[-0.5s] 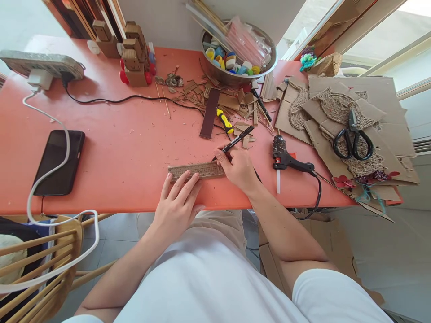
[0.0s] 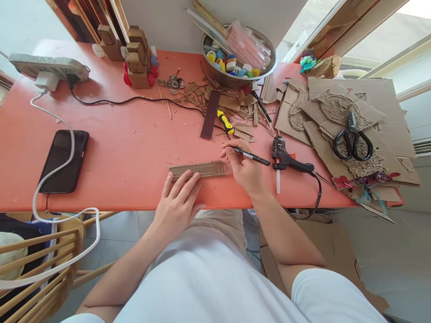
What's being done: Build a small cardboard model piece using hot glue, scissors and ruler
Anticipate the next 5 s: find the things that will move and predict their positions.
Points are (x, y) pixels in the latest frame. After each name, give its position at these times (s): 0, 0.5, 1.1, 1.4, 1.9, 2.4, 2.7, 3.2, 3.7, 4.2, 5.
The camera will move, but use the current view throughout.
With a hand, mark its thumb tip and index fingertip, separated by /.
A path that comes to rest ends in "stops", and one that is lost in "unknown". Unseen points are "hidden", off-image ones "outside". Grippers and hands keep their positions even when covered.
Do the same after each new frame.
rectangular cardboard strip: (197, 170) (195, 171) (206, 162) (203, 160) (200, 162) (199, 162) (199, 162) (191, 180) (191, 181) (184, 189) (181, 190)
clear plastic ruler: (201, 171) (203, 185) (199, 194) (190, 197) (187, 201) (198, 185) (231, 145) (205, 164) (203, 159) (196, 165) (195, 165)
black marker pen: (248, 155) (230, 175) (233, 180) (223, 181) (220, 184) (227, 198) (255, 172) (231, 177) (231, 169) (229, 174) (229, 175)
left hand: (196, 199)/(204, 179) (188, 195)/(200, 180) (176, 197)/(184, 189) (175, 200)/(173, 199) (174, 203)/(166, 208) (188, 179)/(178, 184) (203, 176)/(207, 160) (190, 200)/(196, 180) (198, 198)/(201, 173) (189, 210)/(195, 183) (186, 205)/(193, 182)
right hand: (223, 146)/(217, 153) (218, 171)/(209, 166) (217, 174)/(217, 168) (207, 175)/(208, 169) (203, 174)/(207, 171) (221, 181)/(210, 184) (246, 160)/(240, 157) (220, 171)/(212, 169) (217, 165)/(213, 163) (215, 168)/(208, 169) (227, 166)/(208, 169)

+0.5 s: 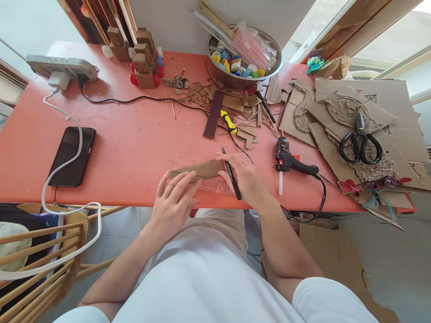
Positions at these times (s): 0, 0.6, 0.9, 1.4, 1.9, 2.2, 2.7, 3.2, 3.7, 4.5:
rectangular cardboard strip: (197, 170) (208, 161) (205, 159) (202, 160) (201, 160) (201, 161) (193, 179) (193, 179) (185, 187) (182, 188)
clear plastic ruler: (205, 184) (200, 193) (192, 196) (189, 199) (199, 184) (234, 144) (207, 163) (205, 158) (198, 164) (198, 164)
black marker pen: (232, 175) (235, 180) (225, 181) (221, 183) (228, 197) (257, 172) (233, 177) (234, 169) (230, 173) (231, 175)
left hand: (189, 194)/(202, 179) (177, 194)/(186, 187) (176, 198)/(175, 197) (175, 200)/(168, 206) (189, 177)/(180, 182) (205, 175)/(209, 159) (191, 198)/(198, 179) (200, 197)/(203, 172) (190, 208)/(197, 181) (187, 203)/(194, 180)
right hand: (220, 170)/(211, 165) (219, 173)/(219, 167) (208, 174)/(210, 168) (205, 173)/(209, 171) (222, 181)/(211, 183) (249, 160)/(243, 157) (222, 171)/(214, 168) (219, 165)/(215, 162) (217, 167)/(210, 168) (229, 166)/(210, 168)

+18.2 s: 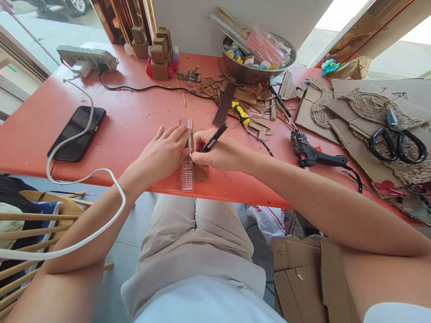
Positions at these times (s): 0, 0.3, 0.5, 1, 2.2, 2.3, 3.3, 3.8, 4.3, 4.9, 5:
rectangular cardboard strip: (200, 167) (200, 167) (200, 167) (200, 167) (197, 162) (196, 161) (192, 85) (189, 85) (188, 74) (184, 71) (183, 63)
clear plastic ruler: (186, 154) (186, 155) (186, 155) (186, 155) (162, 159) stops
black marker pen: (211, 143) (211, 148) (212, 144) (213, 145) (246, 147) (237, 147) stops
black-handled scissors: (397, 137) (397, 137) (397, 137) (397, 137) (397, 137) (397, 137) hidden hidden outside (230, 118) (227, 122)
left hand: (180, 147)/(192, 134) (181, 147)/(192, 134) (180, 147)/(191, 134) (181, 147)/(192, 133) (186, 147)/(203, 158) (183, 147)/(199, 156) (196, 84)/(185, 93) (194, 97)/(198, 83) (192, 89)/(184, 82) (199, 77)/(183, 88) (202, 82)/(185, 84)
right hand: (196, 159)/(198, 154) (195, 166)/(196, 160) (194, 162)/(197, 156) (194, 163)/(198, 158) (237, 133)/(222, 137) (240, 130)/(225, 134) unknown

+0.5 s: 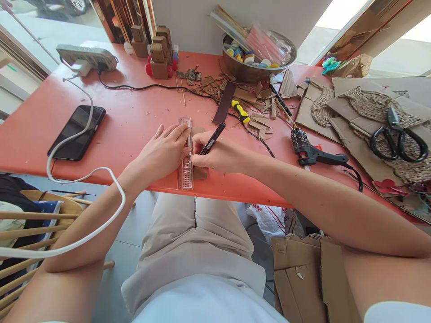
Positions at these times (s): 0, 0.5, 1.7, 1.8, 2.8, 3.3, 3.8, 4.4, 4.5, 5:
rectangular cardboard strip: (199, 154) (199, 154) (197, 161) (196, 160) (191, 84) (189, 84) (187, 74) (184, 70) (182, 63) (186, 53)
clear plastic ruler: (186, 153) (186, 154) (162, 158) stops
black marker pen: (211, 142) (212, 143) (246, 145) (236, 145) stops
black-handled scissors: (397, 135) (397, 135) (397, 135) (397, 135) hidden hidden outside (229, 117) (227, 121) (220, 128)
left hand: (180, 146)/(191, 133) (181, 146)/(192, 132) (186, 146)/(203, 157) (183, 146)/(199, 155) (196, 83)/(184, 92) (194, 95)/(198, 82) (192, 87)/(184, 80) (198, 75)/(182, 87) (201, 80)/(185, 82) (212, 92)/(199, 83)
right hand: (194, 160)/(197, 155) (194, 162)/(198, 157) (237, 132)/(222, 136) (240, 129)/(225, 133) unknown

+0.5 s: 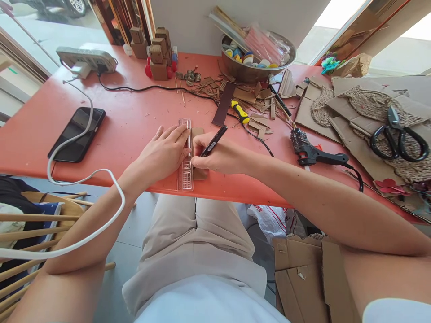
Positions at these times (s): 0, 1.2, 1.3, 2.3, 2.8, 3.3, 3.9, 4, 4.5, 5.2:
rectangular cardboard strip: (199, 154) (197, 161) (196, 161) (191, 85) (188, 86) (187, 75) (184, 71) (182, 64) (186, 55) (183, 43)
clear plastic ruler: (186, 154) (162, 159) stops
black marker pen: (211, 144) (245, 146) (236, 146) stops
black-handled scissors: (397, 135) (397, 135) (397, 135) hidden hidden outside (229, 117) (227, 121) (220, 129) (220, 128)
left hand: (181, 147)/(192, 133) (186, 147)/(204, 158) (183, 146)/(199, 155) (195, 84)/(184, 93) (193, 96)/(198, 83) (192, 88)/(184, 81) (198, 76)/(182, 88) (201, 81)/(185, 83) (212, 93)/(198, 84) (215, 89)/(196, 80)
right hand: (194, 163)/(198, 158) (237, 132)/(222, 137) (240, 130)/(225, 133) unknown

